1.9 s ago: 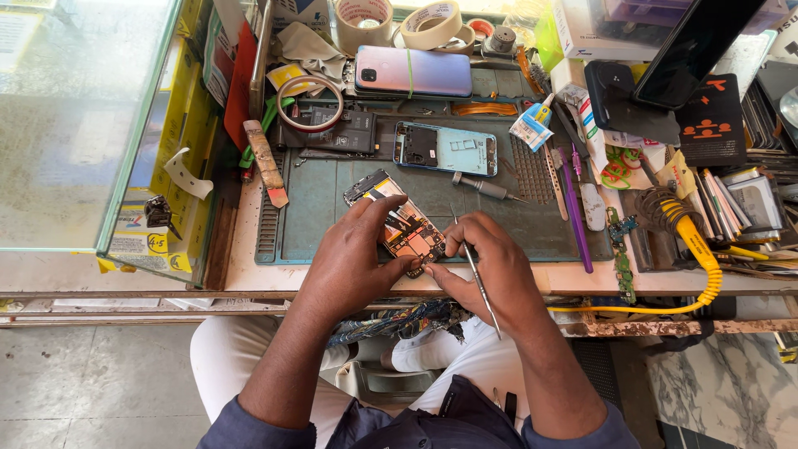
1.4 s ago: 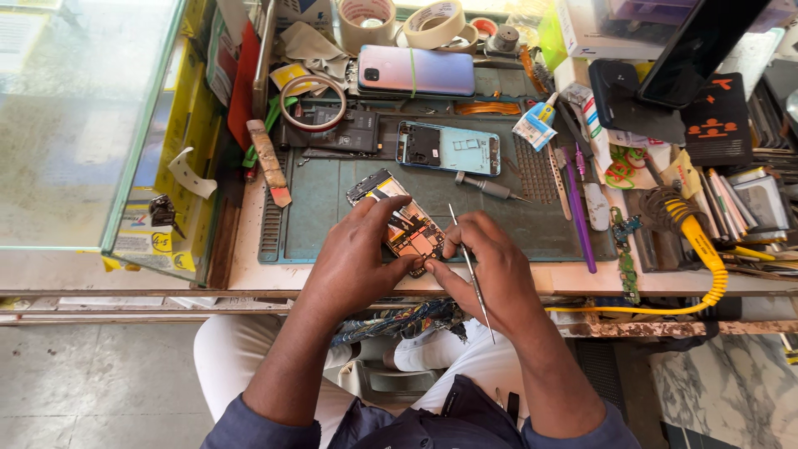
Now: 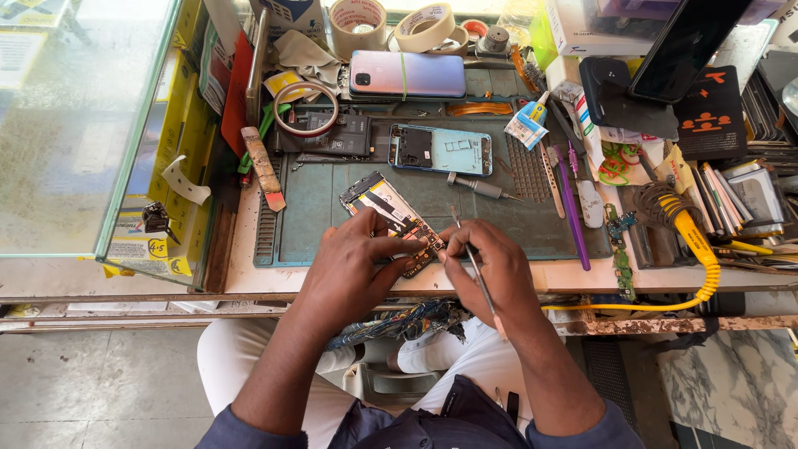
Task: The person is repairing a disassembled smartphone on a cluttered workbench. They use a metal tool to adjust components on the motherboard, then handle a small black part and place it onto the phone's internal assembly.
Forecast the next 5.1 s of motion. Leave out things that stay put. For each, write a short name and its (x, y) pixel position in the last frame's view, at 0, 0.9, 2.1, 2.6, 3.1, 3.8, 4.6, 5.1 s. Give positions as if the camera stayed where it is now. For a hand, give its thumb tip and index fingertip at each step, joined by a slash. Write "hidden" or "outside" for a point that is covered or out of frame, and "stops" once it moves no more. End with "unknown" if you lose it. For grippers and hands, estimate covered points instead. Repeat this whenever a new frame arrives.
opened smartphone chassis with motherboard: (393, 222) (382, 227) (388, 231) (391, 251) (393, 246) (396, 244) (394, 246) (391, 258)
thin metal pry tool: (478, 272) (446, 286) (443, 301) (467, 302) (450, 292) (454, 289) (460, 295) (459, 310)
left hand: (406, 269)/(418, 246) (401, 306)/(403, 253) (387, 304)/(396, 268) (399, 286)/(396, 256) (393, 269)/(392, 249) (389, 266)/(389, 248) (393, 274)/(389, 255) (386, 301)/(384, 279)
right hand: (444, 259)/(456, 254) (417, 270)/(415, 248) (409, 288)/(409, 265) (417, 286)/(427, 258) (407, 270)/(411, 256) (404, 275)/(416, 251) (405, 281)/(426, 260) (415, 298)/(428, 283)

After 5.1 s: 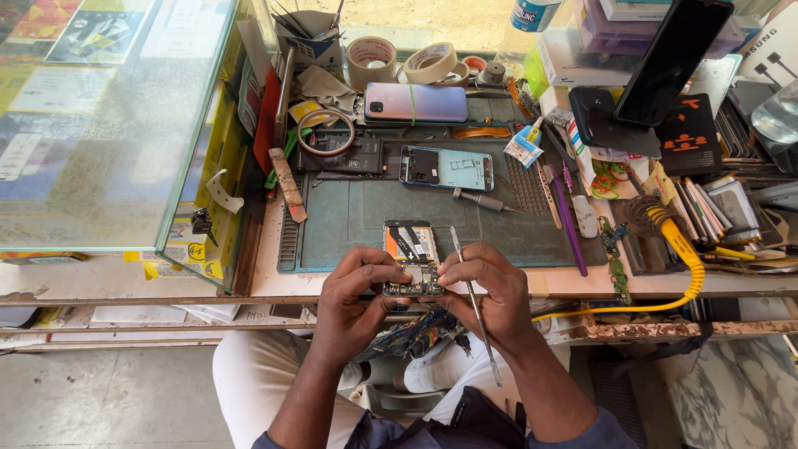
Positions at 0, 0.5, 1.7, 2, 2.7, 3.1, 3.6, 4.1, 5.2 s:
thin metal pry tool: (475, 306) (475, 311) (469, 324) (470, 331) (468, 315) (470, 309) (477, 308) (484, 304) (475, 302)
left hand: (407, 299)/(406, 277) (411, 308)/(409, 285) (410, 332)/(418, 315) (407, 334)/(415, 310) (418, 317)/(390, 273) (417, 311)/(391, 270) (405, 312)/(396, 280) stops
right hand: (433, 297)/(446, 280) (433, 304)/(446, 290) (433, 330)/(445, 313) (433, 328)/(444, 312) (436, 310)/(442, 291) (438, 322)/(442, 293) (445, 298)/(441, 285) (443, 299)/(441, 284) (436, 300)/(434, 284)

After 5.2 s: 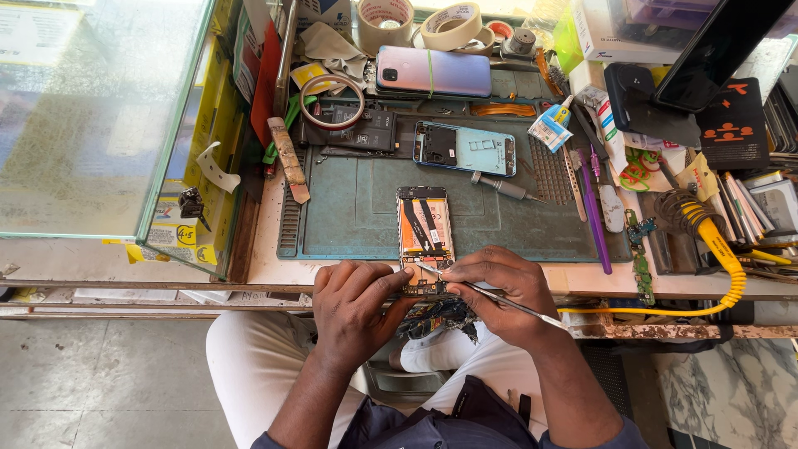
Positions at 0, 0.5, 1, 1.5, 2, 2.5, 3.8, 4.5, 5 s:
opened smartphone chassis with motherboard: (425, 241) (425, 241) (424, 241) (425, 241) (425, 240) (427, 242) (426, 240) (426, 240) (403, 239)
thin metal pry tool: (491, 296) (493, 293) (489, 304) (493, 303) (509, 291) (506, 262) (511, 306) (507, 257) (504, 227)
left hand: (417, 301)/(406, 273) (416, 301)/(405, 275) (416, 301)/(405, 273) (416, 300)/(408, 270) (417, 300)/(406, 270) (417, 301)/(407, 270) (417, 301)/(406, 270) (416, 297)/(407, 267) (375, 274)/(369, 247)
right hand: (449, 291)/(448, 274) (449, 289)/(451, 273) (449, 296)/(448, 283) (455, 296)/(451, 283) (467, 284)/(466, 273) (473, 269)/(466, 262) (471, 291)/(473, 284) (527, 247)/(568, 259) (501, 240)/(531, 223)

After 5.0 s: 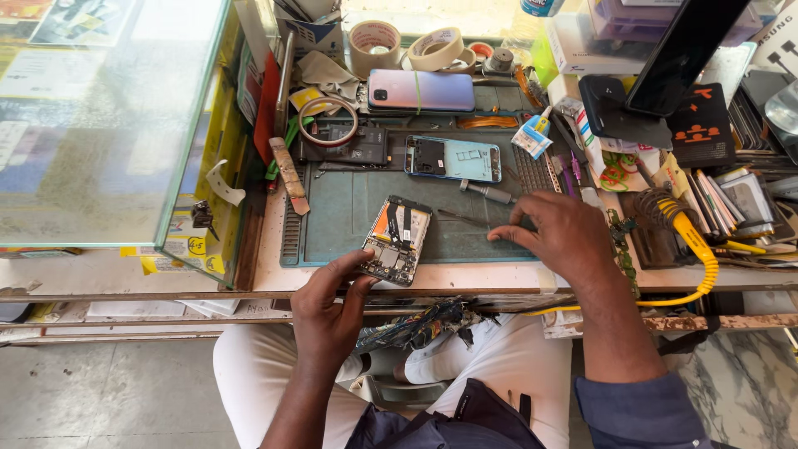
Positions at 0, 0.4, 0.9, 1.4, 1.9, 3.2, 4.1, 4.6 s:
opened smartphone chassis with motherboard: (397, 241) (396, 267) (402, 298) (430, 354) (432, 355) (436, 357) (439, 375) (439, 378)
left hand: (372, 276)/(365, 250) (359, 276)/(362, 253) (364, 307)/(379, 243) (389, 321)/(449, 324) (393, 317)/(455, 325) (406, 322)/(457, 332) (416, 332)/(463, 350) (417, 333)/(462, 353)
right hand: (491, 239)/(519, 221) (434, 309)/(412, 212) (398, 367)/(425, 275) (458, 311)/(446, 291) (460, 309)/(451, 306) (456, 320)/(450, 305) (451, 326)/(448, 319) (454, 328)/(450, 322)

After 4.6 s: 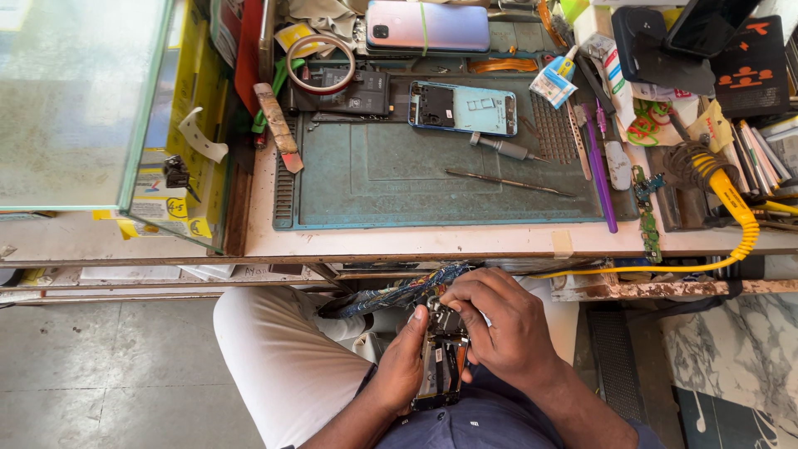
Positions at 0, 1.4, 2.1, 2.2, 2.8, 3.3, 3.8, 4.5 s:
opened smartphone chassis with motherboard: (439, 352) (437, 340) stops
left hand: (416, 305)/(464, 326) (409, 295)/(465, 302) (407, 295)/(464, 301) (406, 294)/(465, 302) (404, 294)/(457, 303) (406, 296)/(457, 291) (403, 298)/(448, 299) (400, 301)/(442, 300)
right hand: (456, 303)/(452, 297) (476, 304)/(473, 289) (471, 310)/(464, 292) (468, 317)/(461, 291) (464, 330)/(453, 294) (464, 332)/(452, 301) (462, 334)/(451, 307) (461, 340)/(449, 308)

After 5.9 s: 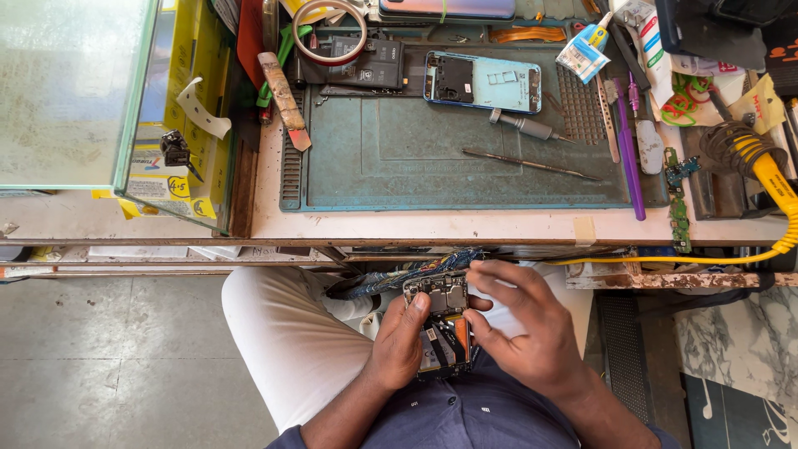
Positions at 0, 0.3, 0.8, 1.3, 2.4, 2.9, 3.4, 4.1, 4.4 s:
opened smartphone chassis with motherboard: (438, 326) (444, 334) (449, 341) (453, 341) (455, 340) (447, 337) (442, 334) (439, 328) (440, 327)
left hand: (422, 292)/(456, 291) (427, 301)/(473, 304) (434, 311)/(478, 311) (441, 316)/(482, 319) (455, 312)/(465, 323) (439, 303)/(462, 304) (429, 293)/(457, 300) (434, 294)/(449, 288) (444, 298)/(453, 293)
right hand: (470, 319)/(472, 277) (483, 310)/(477, 274) (479, 316)/(478, 306) (484, 318)/(472, 295) (467, 328)/(455, 296) (481, 323)/(464, 296) (474, 311)/(462, 303) (471, 323)/(461, 280) (468, 319)/(460, 280)

